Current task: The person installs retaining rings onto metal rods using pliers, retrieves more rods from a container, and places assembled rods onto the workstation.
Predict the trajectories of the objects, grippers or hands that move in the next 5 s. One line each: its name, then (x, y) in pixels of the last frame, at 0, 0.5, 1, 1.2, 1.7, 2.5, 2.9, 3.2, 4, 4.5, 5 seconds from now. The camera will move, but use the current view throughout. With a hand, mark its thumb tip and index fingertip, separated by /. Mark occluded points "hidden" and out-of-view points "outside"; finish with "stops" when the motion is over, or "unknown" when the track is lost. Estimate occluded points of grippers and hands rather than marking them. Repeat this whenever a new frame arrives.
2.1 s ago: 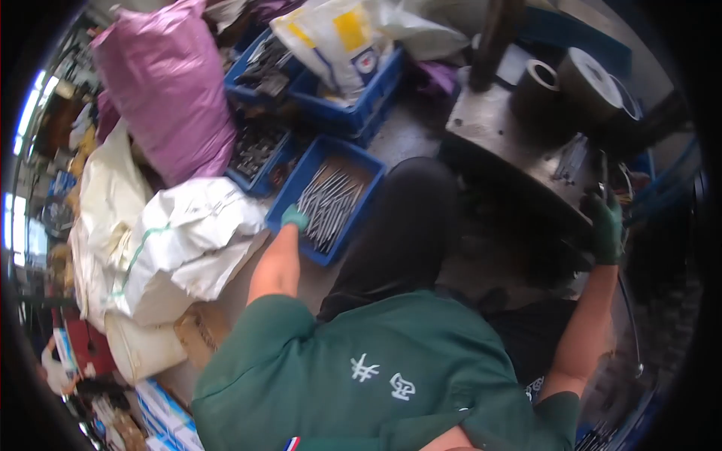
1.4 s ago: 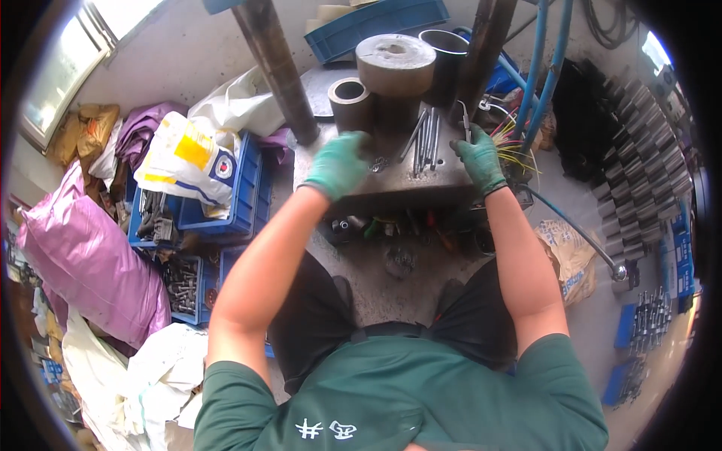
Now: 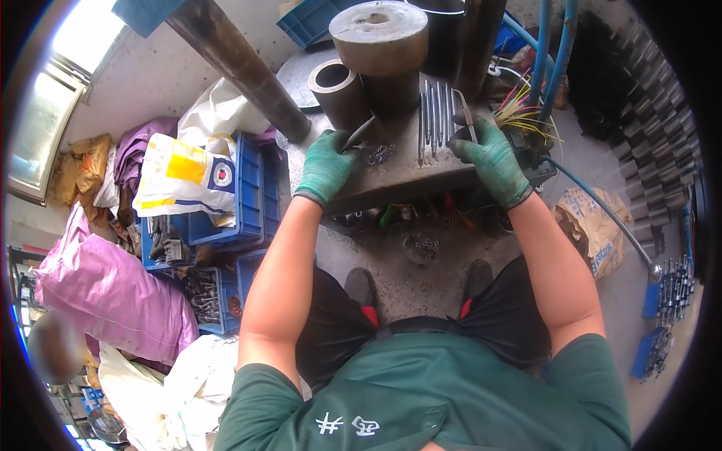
bent-nose steel pliers: (467, 116) (464, 121) (464, 122) (465, 122) (462, 120) (419, 166) (418, 168) (417, 166) (440, 139) (433, 155) (426, 165)
thin steel rod: (358, 133) (369, 138) (372, 140) (365, 131) (351, 124) (371, 132) (372, 133) (372, 134) (382, 132) (395, 144) (402, 147)
left hand: (353, 151)/(350, 138) (363, 152)/(358, 139) (365, 154)/(360, 137) (361, 149)/(354, 134) (358, 139)/(359, 130) (373, 156)/(379, 147) (373, 157)/(379, 148) (373, 159)/(381, 148) (367, 147)/(367, 131) (386, 167)/(388, 142) (375, 157)/(395, 144)
right hand: (454, 143)/(454, 122) (450, 145)/(449, 127) (449, 147)/(447, 129) (450, 146)/(448, 129) (450, 148)/(446, 132) (442, 181)/(419, 150) (441, 182)/(416, 152) (443, 181)/(418, 151) (450, 160)/(439, 129) (450, 180)/(431, 153) (445, 189)/(425, 164)

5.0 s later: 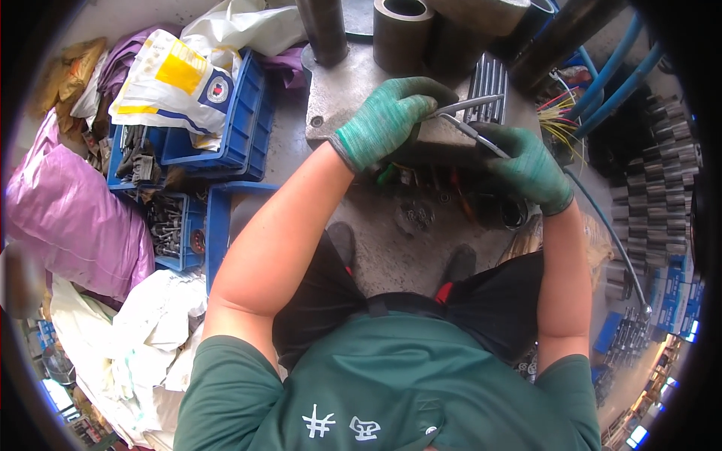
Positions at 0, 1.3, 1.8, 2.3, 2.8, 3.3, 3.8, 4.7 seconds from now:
bent-nose steel pliers: (474, 134) (444, 144) (441, 125) (446, 155) (504, 115) (462, 122) (463, 127) (502, 115)
thin steel rod: (463, 106) (402, 63) (367, 60) (374, 63) (454, 99) (397, 73) (399, 72) (444, 87)
left hand: (429, 106)/(450, 101) (390, 69)/(412, 57) (374, 77)/(384, 56) (382, 74)/(394, 65) (459, 128)/(460, 122) (418, 100)/(419, 99) (416, 103)/(414, 102) (416, 107)/(428, 93)
right hand: (489, 166)/(471, 133) (465, 153)/(457, 131) (461, 138)/(457, 123) (455, 151)/(458, 142) (476, 126)/(476, 120) (483, 155)/(474, 105) (485, 152)/(470, 110) (501, 132)/(506, 114)

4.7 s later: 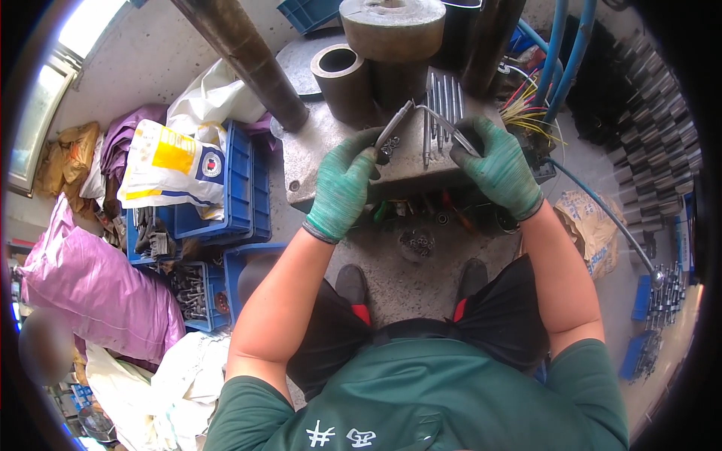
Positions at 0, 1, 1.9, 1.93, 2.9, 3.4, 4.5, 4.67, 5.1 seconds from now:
bent-nose steel pliers: (455, 133) (446, 163) (429, 174) (430, 175) (404, 185) (506, 126) (486, 128) (486, 128) (465, 139)
thin steel rod: (390, 127) (404, 149) (383, 156) (378, 157) (314, 141) stops
thin steel rod: (426, 130) (426, 130) (426, 130) (426, 130) (420, 139) (418, 153) (357, 186) (358, 193) (359, 184)
left hand: (371, 153)/(382, 135) (381, 166)/(389, 145) (373, 146)/(394, 151) (369, 144)/(392, 149) (365, 152)/(374, 133) (414, 182)/(433, 165) (377, 187)/(369, 173) (378, 186)/(372, 177) (373, 156)/(372, 152)
right hand: (456, 151)/(460, 131) (459, 181)/(446, 155) (440, 204)/(421, 177) (438, 207)/(419, 182) (420, 198)/(416, 182) (487, 149)/(487, 129) (470, 142)/(466, 133) (473, 140)/(466, 136) (455, 166)/(446, 148)

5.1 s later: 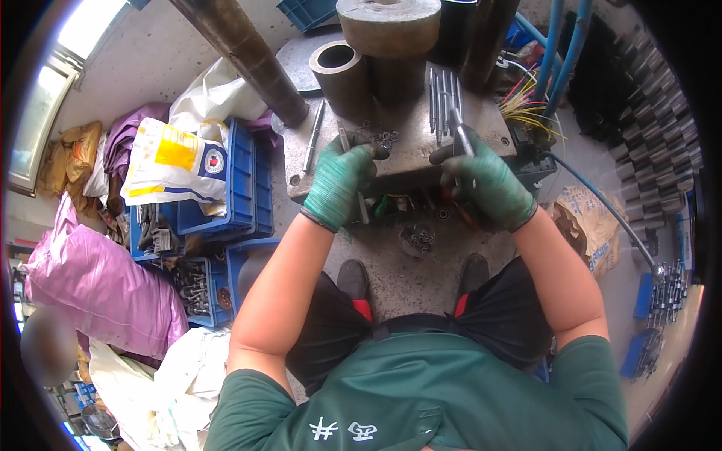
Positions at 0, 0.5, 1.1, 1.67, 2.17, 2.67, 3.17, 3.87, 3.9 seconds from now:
bent-nose steel pliers: (461, 132) (412, 156) (407, 155) (414, 153) (436, 132) (452, 123) (454, 125) (440, 132) (437, 134)
thin steel rod: (354, 177) (352, 172) (351, 172) (345, 161) (336, 135) (330, 120) (363, 152) (336, 156) (331, 153)
left hand: (370, 150)/(369, 146) (361, 141)/(369, 133) (360, 142)/(352, 136) (370, 144)/(366, 138) (349, 141)/(353, 130) (343, 128)/(339, 114) (359, 160)/(357, 145) (372, 162)/(371, 163) (366, 157)/(368, 160)
right hand: (451, 159)/(443, 142) (435, 182)/(415, 134) (424, 186)/(410, 133) (434, 175)/(415, 138) (440, 163)/(437, 122) (444, 156)/(446, 117) (445, 160)/(447, 120) (441, 169)/(438, 125) (440, 172)/(436, 126)

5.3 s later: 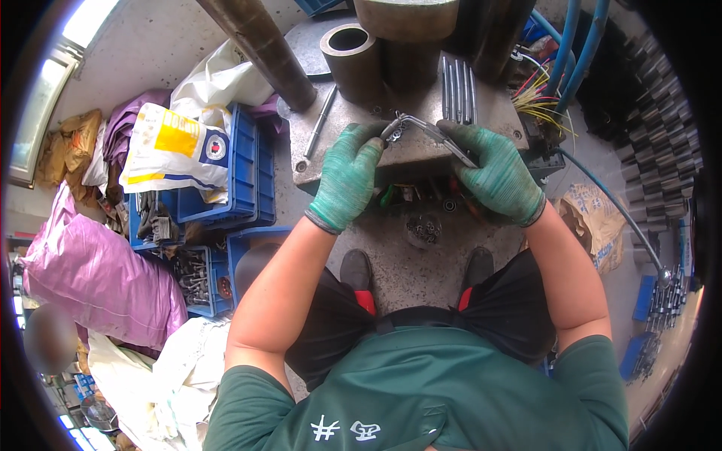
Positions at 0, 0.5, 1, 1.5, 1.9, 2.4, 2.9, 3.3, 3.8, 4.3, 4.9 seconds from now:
bent-nose steel pliers: (441, 139) (452, 155) (463, 149) (444, 172) (439, 170) (471, 126) (472, 123) (474, 123) (464, 128) (442, 149) (437, 152)
thin steel rod: (387, 132) (402, 145) (419, 135) (427, 142) (415, 138) (358, 105) (388, 114) (392, 108) (372, 92) (394, 107) (395, 111)
left hand: (376, 142)/(384, 125) (388, 154)/(393, 132) (392, 163)/(406, 131) (394, 158)/(411, 141) (387, 151)/(412, 132) (339, 118)/(361, 99) (378, 134)/(376, 118) (376, 127)/(374, 110) (375, 115)/(373, 107) (391, 139)/(396, 132) (390, 144)/(397, 136)
right hand: (459, 162)/(442, 127) (476, 172)/(447, 140) (481, 177)/(453, 142) (470, 200)/(437, 174) (459, 199)/(431, 165) (465, 168)/(451, 147) (460, 150)/(452, 133) (460, 150)/(454, 135) (455, 157)/(449, 135) (462, 166)/(446, 129) (456, 164)/(439, 134)

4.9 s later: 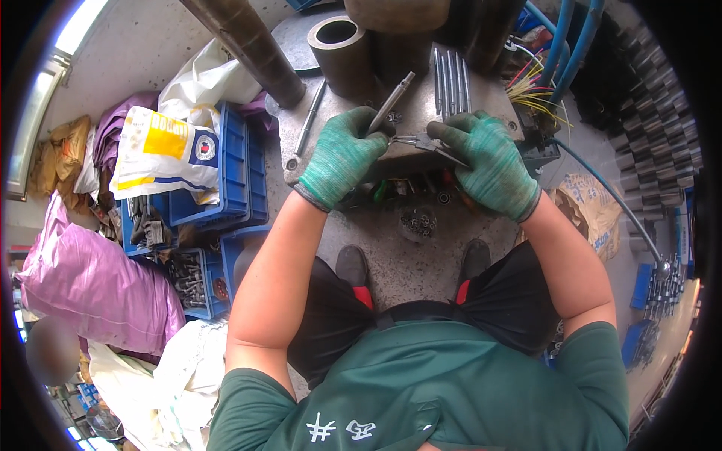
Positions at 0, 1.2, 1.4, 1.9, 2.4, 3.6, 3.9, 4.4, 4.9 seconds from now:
bent-nose steel pliers: (432, 147) (467, 129) (461, 145) (450, 154) (467, 124) (493, 75) (485, 86) (460, 104) (457, 113)
thin steel rod: (388, 105) (402, 118) (417, 127) (405, 143) (387, 134) (310, 107) (299, 124) stops
thin steel rod: (466, 87) (466, 87) (466, 87) (466, 87) (466, 87) (477, 83) (463, 90) (347, 95) (381, 116)
left hand: (383, 139)/(390, 130) (380, 132)/(385, 114) (391, 142)/(400, 125) (393, 139)/(407, 138) (373, 118)/(403, 124) (308, 119)/(308, 101) (372, 119)/(376, 108) (357, 115)/(357, 104) (369, 131)/(368, 116)
right hand: (452, 158)/(434, 128) (478, 146)/(464, 112) (471, 164)/(453, 129) (469, 178)/(446, 143) (474, 160)/(450, 139) (487, 97)/(488, 87) (465, 117)/(463, 87) (443, 136)/(438, 110) (444, 143)/(436, 115)

